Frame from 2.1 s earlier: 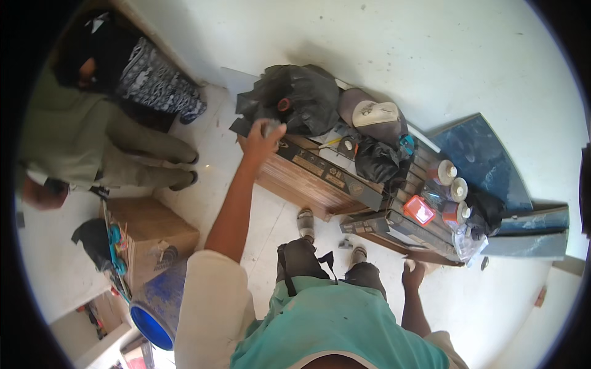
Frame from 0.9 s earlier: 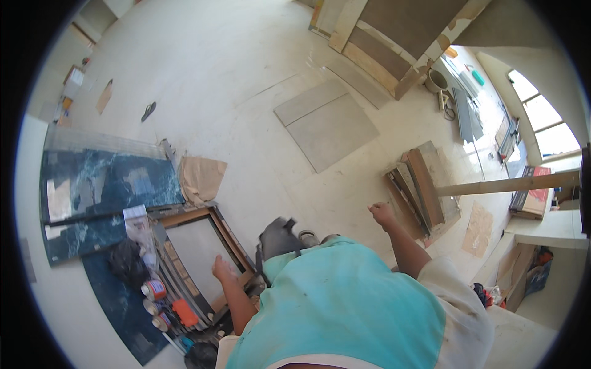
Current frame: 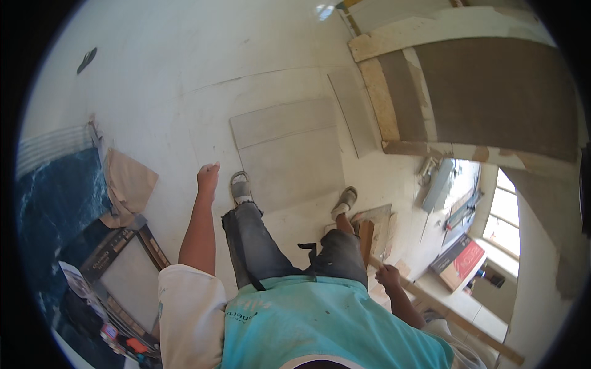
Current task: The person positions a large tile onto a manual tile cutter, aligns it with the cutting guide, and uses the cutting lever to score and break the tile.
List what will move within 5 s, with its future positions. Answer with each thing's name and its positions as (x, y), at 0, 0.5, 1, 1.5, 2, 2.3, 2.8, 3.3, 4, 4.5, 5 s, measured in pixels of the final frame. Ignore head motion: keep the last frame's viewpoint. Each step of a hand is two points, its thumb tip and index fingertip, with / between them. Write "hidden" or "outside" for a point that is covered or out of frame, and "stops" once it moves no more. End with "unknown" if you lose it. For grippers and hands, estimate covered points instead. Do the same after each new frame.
large grey tile with marked line: (289, 164) (289, 164) (289, 164) (289, 164) (289, 164) (289, 164) (289, 164) (289, 164) (288, 155) (290, 154) (306, 157)
narrow grey tile strip: (282, 122) (282, 122) (286, 123) (291, 117) (318, 124) (352, 131) (360, 135) (356, 125) (352, 117) stops
left hand: (218, 163)/(217, 168) (249, 169)/(243, 171) (232, 141)/(230, 149) (220, 133)/(220, 140) (274, 114)/(272, 115) (326, 108)/(320, 110) (333, 93)/(327, 95) (247, 179)/(241, 182) (249, 182)/(237, 185) (244, 178)/(240, 188) (235, 177)/(236, 185)
right hand: (379, 266)/(377, 268) (358, 151)/(361, 156) (332, 120)/(336, 124) (339, 106)/(340, 116) (374, 156)/(369, 160) (383, 184)/(376, 188) (376, 174)/(370, 174) (369, 170)/(366, 175) (340, 168)/(342, 172) (344, 165)/(346, 174) (360, 162)/(361, 172)

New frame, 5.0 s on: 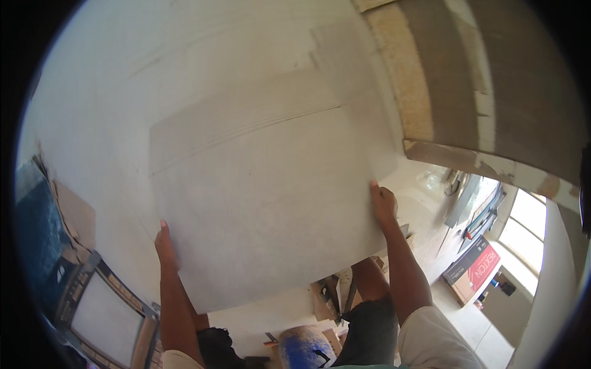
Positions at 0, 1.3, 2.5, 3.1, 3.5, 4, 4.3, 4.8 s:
large grey tile with marked line: (268, 184) (432, 295) (477, 270) (486, 269) (494, 250) (502, 231) (502, 220) (508, 206)
left hand: (162, 222)/(172, 228) (447, 229)/(423, 209) (502, 225)/(499, 213) (508, 232)/(506, 230) (512, 216)/(510, 213) (521, 200)/(519, 195) (519, 191)/(519, 189) (523, 183)/(522, 181)
right hand: (372, 182)/(373, 199) (441, 330)/(427, 337) (458, 315)/(450, 321) (474, 303)/(470, 307) (489, 278)/(485, 283) (500, 258)/(498, 262) (500, 246)/(499, 249) (504, 235)/(503, 237)

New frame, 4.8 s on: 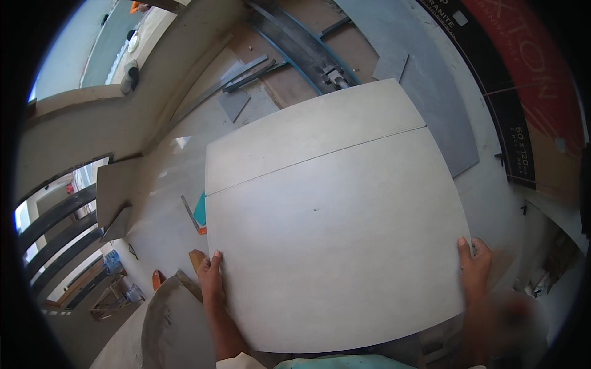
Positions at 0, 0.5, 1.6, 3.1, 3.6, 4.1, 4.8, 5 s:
large grey tile with marked line: (332, 217) (232, 134) (248, 108) (262, 91) (237, 95) stops
tile cutter lever with sliding carriage: (335, 79) (335, 79) (335, 79) (335, 79) (383, 92) (377, 86) stops
left hand: (217, 253)/(221, 257) (152, 194)/(157, 204) (191, 139)/(197, 149) (206, 96)/(208, 101) (237, 63)/(235, 64) (340, 96)/(347, 111) (329, 86)/(352, 97) (344, 87)/(354, 94)
right hand: (462, 239)/(463, 247) (362, 142)/(372, 152) (325, 119)/(332, 131) (308, 135)/(320, 145) (386, 130)/(409, 124) (391, 139)/(406, 144) (395, 143)/(405, 145) (395, 146)/(404, 148)

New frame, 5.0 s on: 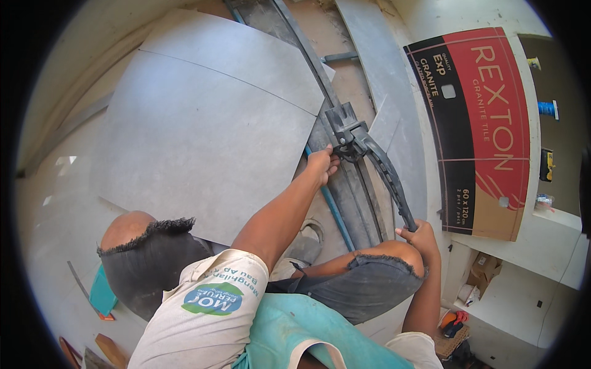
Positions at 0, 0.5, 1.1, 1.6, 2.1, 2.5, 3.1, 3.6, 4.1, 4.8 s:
large grey tile with marked line: (208, 122) (208, 122) (208, 122) (201, 122) (206, 115) (207, 117) (225, 105) (244, 100) (238, 85) (212, 77)
tile cutter lever with sliding carriage: (375, 155) (376, 172) (374, 206) stops
left hand: (331, 142)/(332, 151) (330, 147)/(329, 161) (257, 18)/(252, 32) (108, 95)/(105, 105) (125, 90)/(123, 100) (116, 96)/(118, 112) (165, 45)/(161, 62) (206, 31)/(198, 50) (215, 5)/(209, 19) (188, 20)/(178, 24)
right hand: (400, 231)/(407, 232) (397, 242)/(402, 242) (385, 264)/(386, 263) (419, 188)/(419, 186) (298, 164)/(289, 170) (296, 166)/(291, 173) (313, 189)/(304, 192) (315, 198)/(306, 202) (302, 185)/(294, 188) (280, 173)/(296, 189)

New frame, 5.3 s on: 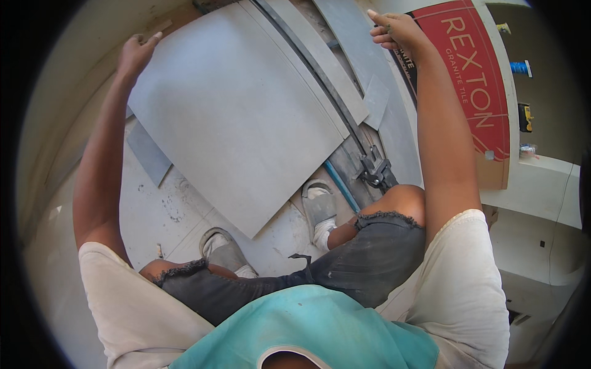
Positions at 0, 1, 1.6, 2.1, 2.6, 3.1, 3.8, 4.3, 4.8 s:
large grey tile with marked line: (245, 106) (245, 98) (243, 104) (253, 118) (244, 99) (244, 99) (255, 116) (256, 116) (251, 113)
left hand: (160, 35)/(140, 39) (181, 178)/(188, 187) (170, 176)/(179, 185) (171, 178)/(184, 187) (174, 179)/(181, 189) (181, 178)/(186, 187) (172, 178)/(182, 183) stops
right hand: (369, 14)/(375, 22) (340, 72)/(340, 79) (335, 78)/(337, 83) (336, 73)/(338, 77) stops

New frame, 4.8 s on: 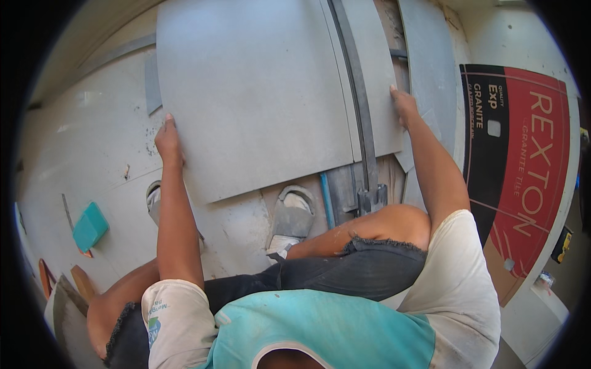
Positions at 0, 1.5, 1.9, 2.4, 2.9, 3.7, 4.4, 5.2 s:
large grey tile with marked line: (272, 85) (268, 69) stops
tile cutter lever with sliding carriage: (372, 199) (383, 222) (389, 220) (398, 183) (393, 68) outside outside outside
left hand: (171, 114)/(180, 124) (229, 9)/(214, 15) (229, 21)/(214, 27) (239, 24)/(223, 30) (312, 72)/(309, 81) (401, 101)/(410, 101) (315, 64)/(320, 67) (207, 86)/(212, 86)
right hand: (393, 87)/(394, 95) (390, 280)/(399, 273) (378, 297)/(387, 295) (388, 256)/(404, 258) (400, 155)/(414, 155) (391, 41)/(402, 51) (388, 29)/(393, 50) (362, 20)/(372, 38)

